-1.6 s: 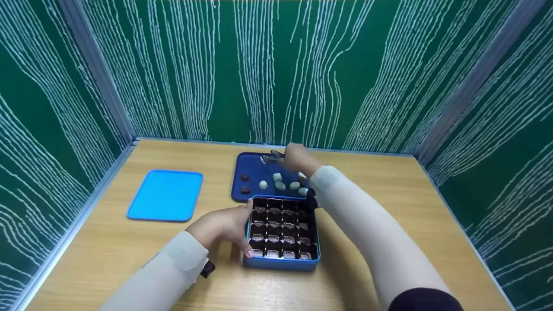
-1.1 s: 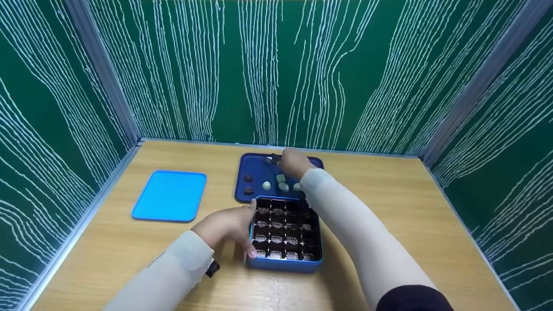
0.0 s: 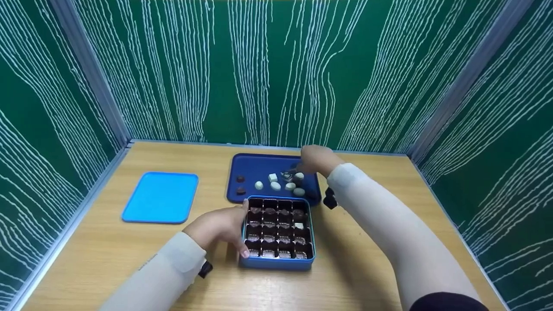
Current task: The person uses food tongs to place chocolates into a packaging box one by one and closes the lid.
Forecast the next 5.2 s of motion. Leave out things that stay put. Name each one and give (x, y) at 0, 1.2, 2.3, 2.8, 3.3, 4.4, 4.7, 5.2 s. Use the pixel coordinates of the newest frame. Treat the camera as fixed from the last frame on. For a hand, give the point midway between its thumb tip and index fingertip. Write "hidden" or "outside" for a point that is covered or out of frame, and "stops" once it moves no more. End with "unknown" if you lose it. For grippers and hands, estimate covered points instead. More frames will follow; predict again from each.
metal food tongs: (293, 171) (294, 171) (287, 216) (286, 215) (296, 170) (305, 171) (305, 172) (308, 174)
small white chocolate: (286, 175) (286, 176) hidden hidden (285, 225) stops
right hand: (312, 166) (318, 172) (308, 209) (308, 209) (321, 173) (324, 171) (324, 172) (329, 174)

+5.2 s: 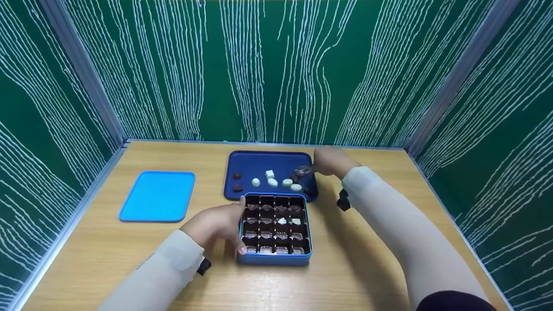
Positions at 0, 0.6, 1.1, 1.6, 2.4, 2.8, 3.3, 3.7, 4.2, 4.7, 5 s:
metal food tongs: (305, 169) (299, 170) (276, 203) (270, 210) (270, 211) (276, 177) (277, 170) stops
oval white chocolate: (300, 172) (289, 174) (265, 211) (265, 218) stops
right hand: (325, 169) (322, 172) (302, 201) (293, 203) (292, 202) (302, 179) (296, 170) (292, 172) (291, 170) (298, 168) (297, 171)

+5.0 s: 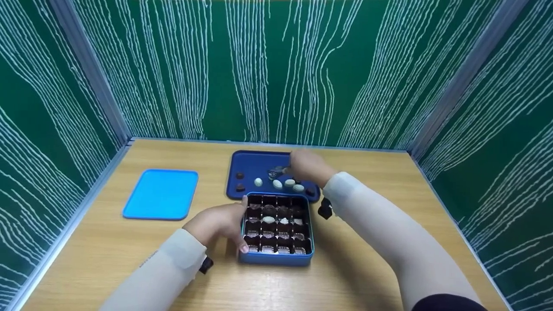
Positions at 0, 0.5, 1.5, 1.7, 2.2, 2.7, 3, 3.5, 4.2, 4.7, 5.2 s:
metal food tongs: (280, 172) (281, 175) (271, 177) (269, 177) (277, 168) (279, 172) (278, 171) (273, 185) (254, 208) (251, 212) (260, 184)
square white chocolate: (272, 175) (273, 173) (270, 172) (269, 171) (271, 172) (273, 174) (271, 172) (261, 189) hidden hidden (253, 219)
right hand: (299, 172) (298, 175) (295, 169) (292, 169) (299, 164) (301, 169) (302, 168) (297, 184) (277, 201) (273, 202) (279, 182)

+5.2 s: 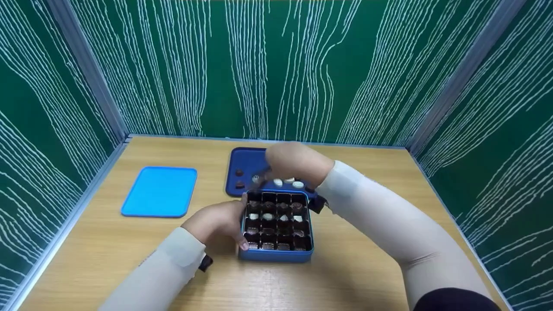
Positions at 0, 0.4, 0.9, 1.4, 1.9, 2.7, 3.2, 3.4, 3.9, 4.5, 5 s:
metal food tongs: (260, 181) (249, 178) (246, 180) (254, 174) (285, 167) (307, 214) (300, 221) (299, 223) (302, 215) (291, 198) (252, 169)
oblong brown chocolate: (239, 185) (239, 185) (239, 186) (246, 181) (276, 171) hidden hidden hidden (299, 233) stops
right hand: (279, 179) (272, 175) (266, 178) (277, 173) (308, 169) (332, 210) (317, 211) (313, 212) (320, 211) (310, 198) (276, 171)

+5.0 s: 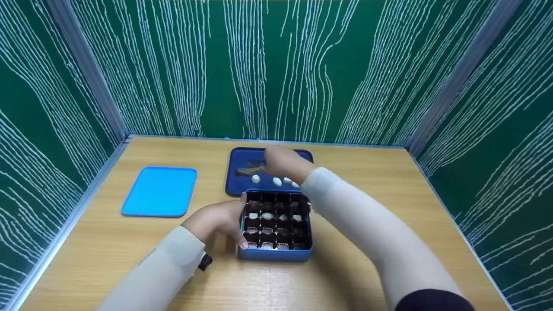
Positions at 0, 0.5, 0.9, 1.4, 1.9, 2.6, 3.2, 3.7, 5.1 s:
metal food tongs: (251, 168) (246, 168) (275, 167) (284, 165) (283, 169) (285, 168) (285, 164) (298, 183) (284, 222)
round brown chocolate: (239, 172) (239, 171) (269, 172) (278, 171) (278, 173) (280, 172) (279, 169) (288, 190) hidden
right hand: (275, 170) (264, 168) (290, 167) (300, 161) (302, 163) (304, 162) (307, 159) (322, 185) (305, 213)

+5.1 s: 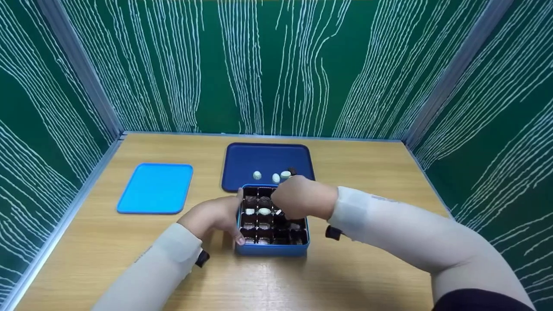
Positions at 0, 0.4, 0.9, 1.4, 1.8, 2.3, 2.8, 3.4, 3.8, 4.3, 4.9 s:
metal food tongs: (281, 217) (287, 210) (306, 169) (310, 177) (311, 177) (313, 179) (310, 179) (312, 175) (312, 178) (308, 177) (312, 172)
right hand: (302, 207) (303, 207) (328, 167) (327, 174) (327, 173) (327, 177) (327, 174) (329, 173) stops

